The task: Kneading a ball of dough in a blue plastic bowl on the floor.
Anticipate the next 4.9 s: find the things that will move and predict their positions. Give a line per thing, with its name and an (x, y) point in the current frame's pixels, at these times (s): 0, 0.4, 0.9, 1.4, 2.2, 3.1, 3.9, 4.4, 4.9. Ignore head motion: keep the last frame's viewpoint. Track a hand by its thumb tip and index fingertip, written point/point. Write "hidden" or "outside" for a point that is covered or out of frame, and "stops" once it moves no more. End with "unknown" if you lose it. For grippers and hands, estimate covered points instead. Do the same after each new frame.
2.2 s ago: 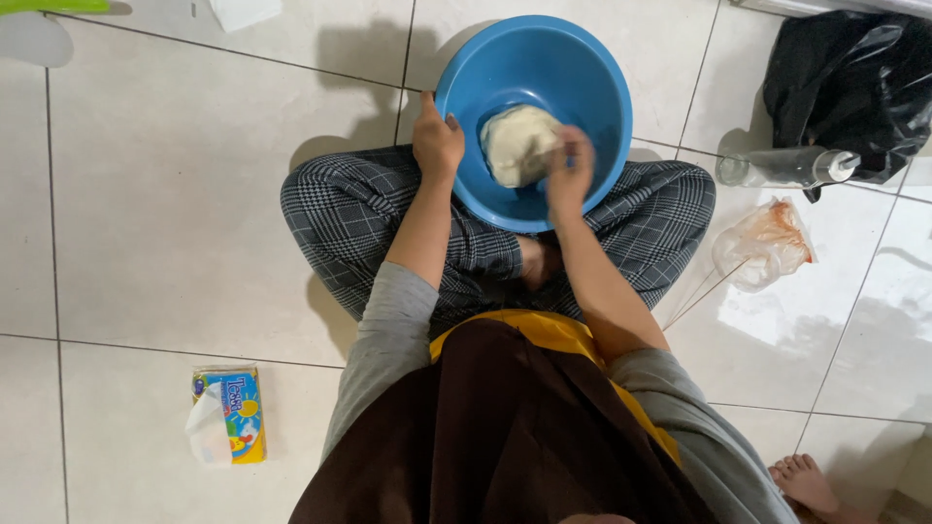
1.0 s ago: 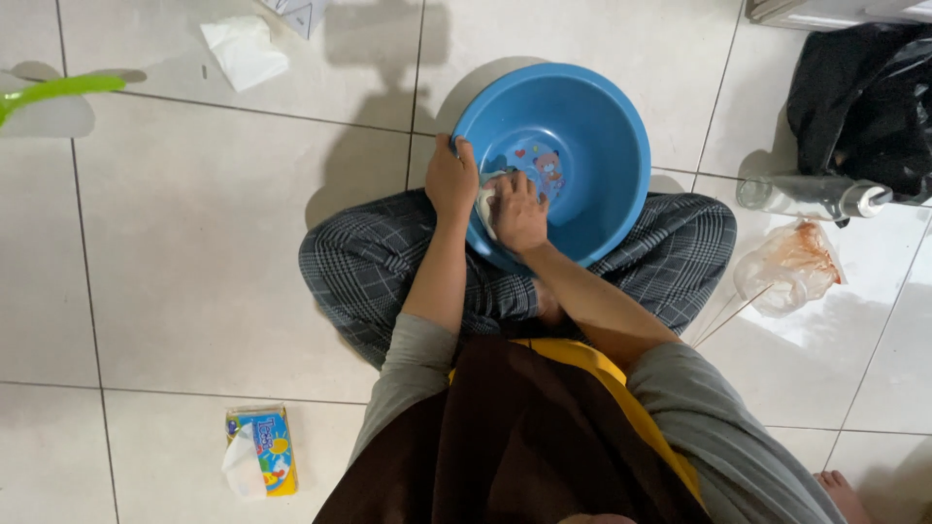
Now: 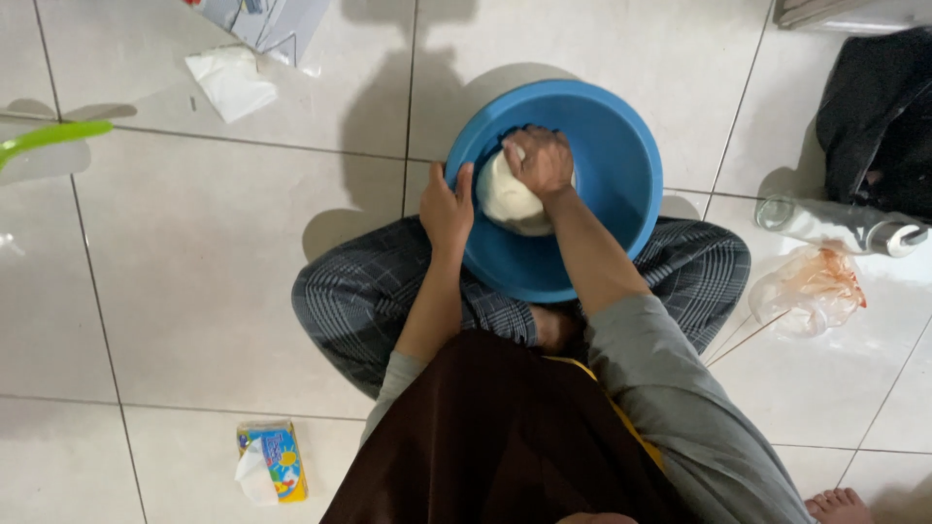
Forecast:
ball of white dough: (521, 189) (523, 188) (520, 167) (546, 202) (541, 185) (537, 233) (529, 193) (525, 193) (521, 175)
left hand: (465, 164)/(452, 177) (467, 174)/(453, 166) (459, 166)/(450, 159) (460, 177)/(434, 153) (456, 175)/(438, 155) (463, 175)/(448, 156) (458, 177)/(438, 160) (457, 174)/(448, 166) (450, 168)/(440, 156)
right hand: (501, 144)/(512, 146) (514, 150)/(517, 146) (537, 156)/(561, 152) (558, 226)/(561, 193) (597, 121)/(572, 123) (511, 241)/(521, 225) (491, 142)/(504, 144) (528, 130)/(505, 135) (581, 151)/(577, 154)

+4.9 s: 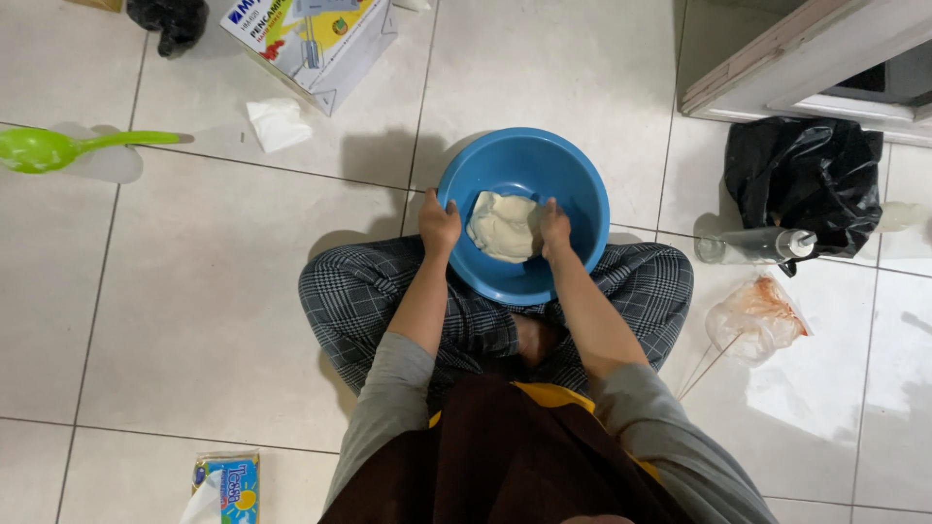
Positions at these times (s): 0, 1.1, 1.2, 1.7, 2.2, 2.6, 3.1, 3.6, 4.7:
ball of white dough: (505, 227) (485, 264) (498, 264) (505, 253) (505, 243) (508, 237) (499, 240) (508, 234) (500, 259)
blue plastic bowl: (523, 215) (513, 226) (516, 225) (523, 237) (521, 243) (528, 231) (511, 230) (529, 225) (534, 228)
left hand: (448, 202)/(440, 194) (438, 192)/(427, 192) (442, 191)/(434, 194) (453, 202)/(439, 208) (452, 214)/(439, 216) (453, 204)/(442, 203) (437, 218)/(428, 221) (457, 220)/(435, 206) (455, 205)/(447, 211)
right hand: (553, 194)/(550, 205) (482, 261)/(490, 242) (467, 264)/(487, 248) (477, 219)/(495, 220) (489, 191)/(501, 198) (502, 187)/(510, 192) (555, 222)/(566, 213) (540, 198)/(556, 222) (491, 280)/(504, 281)

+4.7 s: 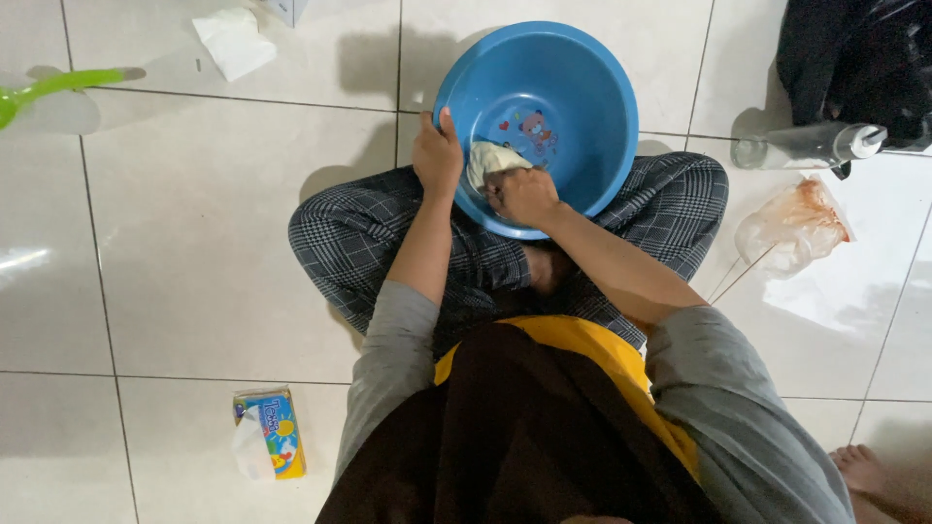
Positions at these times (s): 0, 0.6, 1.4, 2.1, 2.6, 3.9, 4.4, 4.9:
ball of white dough: (498, 169) (506, 170) (511, 141) (510, 149) (513, 148) (522, 125) (516, 140) (500, 170)
left hand: (441, 110)/(435, 118) (453, 95)/(446, 117) (448, 90)/(443, 111) (443, 107)/(436, 120) stops
right hand: (488, 195)/(503, 194) (490, 160)/(502, 162) (510, 83)/(522, 96) (503, 148)/(506, 128) (574, 135)/(563, 138) (494, 161)/(511, 148) (580, 109)/(565, 108) (471, 120)/(497, 138)

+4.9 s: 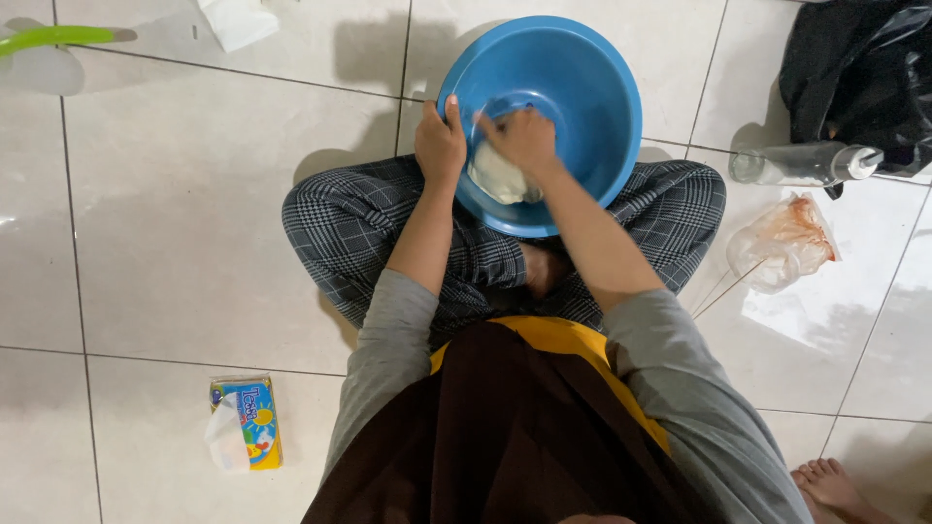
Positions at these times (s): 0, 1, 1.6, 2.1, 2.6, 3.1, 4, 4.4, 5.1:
ball of white dough: (504, 169) (521, 151) (522, 123) (527, 149) (542, 181) (542, 115) (513, 142) (491, 160) (512, 176)
left hand: (453, 100)/(444, 116) (461, 113)/(445, 121) (453, 121)/(445, 120) (452, 122)/(427, 108) (449, 118)/(425, 102) (448, 120)/(426, 98) (448, 119)/(427, 101) (444, 98)/(436, 100) (451, 113)/(433, 119)
right hand: (477, 116)/(502, 136) (474, 122)/(490, 125) (485, 73)/(495, 88) (478, 116)/(492, 117) (510, 215)/(514, 187) (528, 123)/(554, 98) (546, 48)/(529, 70) (455, 129)/(473, 129) (490, 174)/(505, 178)

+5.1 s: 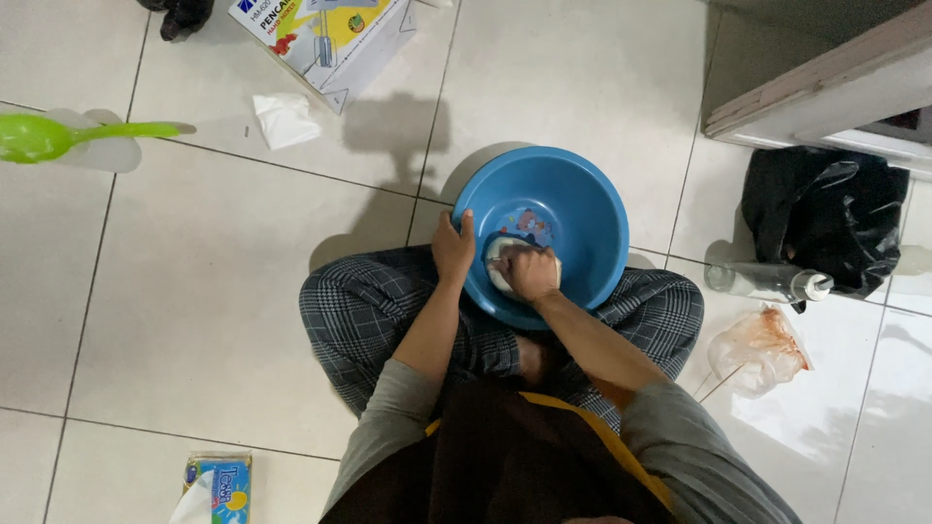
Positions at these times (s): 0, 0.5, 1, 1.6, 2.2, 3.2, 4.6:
ball of white dough: (517, 266) (523, 245) (528, 238) (525, 249) (520, 271) (530, 239) (524, 257)
left hand: (469, 209)/(451, 214) (468, 215)/(458, 227) (472, 211)/(461, 221) (471, 205)/(449, 201) (468, 205)/(446, 194) (466, 209)/(447, 197) (463, 201)/(457, 206)
right hand: (497, 264)/(510, 268) (508, 210)/(523, 220) (524, 186)/(534, 203) (512, 209)/(530, 205) (507, 278)/(529, 245) (534, 255)/(530, 252) (490, 266)/(493, 259)

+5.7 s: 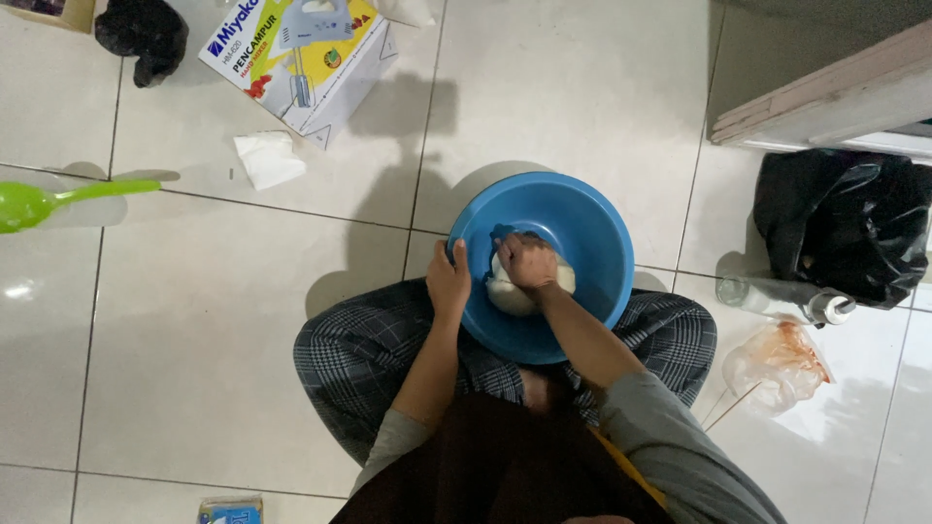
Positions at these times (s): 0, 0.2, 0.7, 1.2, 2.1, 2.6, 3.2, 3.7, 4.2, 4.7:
ball of white dough: (527, 281) (527, 275) (531, 268) (532, 266) (534, 250) (529, 259) (517, 299) (524, 315) (531, 292) (524, 282)
blue plastic bowl: (539, 268) (539, 270) (540, 267) (545, 257) (543, 247) (547, 251) (544, 256) (542, 258) (544, 263) (547, 267)
left hand: (458, 239)/(447, 244) (458, 243)/(451, 253) (465, 242)/(440, 246) (466, 244)/(456, 239) (464, 248)/(442, 224) (463, 246)/(446, 229) (466, 233)/(447, 229) (465, 234)/(446, 229) (466, 239)/(460, 247) (472, 248)/(460, 251)
right hand: (501, 244)/(512, 252) (502, 236)/(512, 245) (506, 220)/(517, 229) (499, 223)/(512, 224) (575, 227)/(581, 229) (551, 212)/(561, 220) (500, 295)/(512, 283) (488, 313)/(497, 305) (495, 288)/(498, 287) (483, 256)/(491, 253)

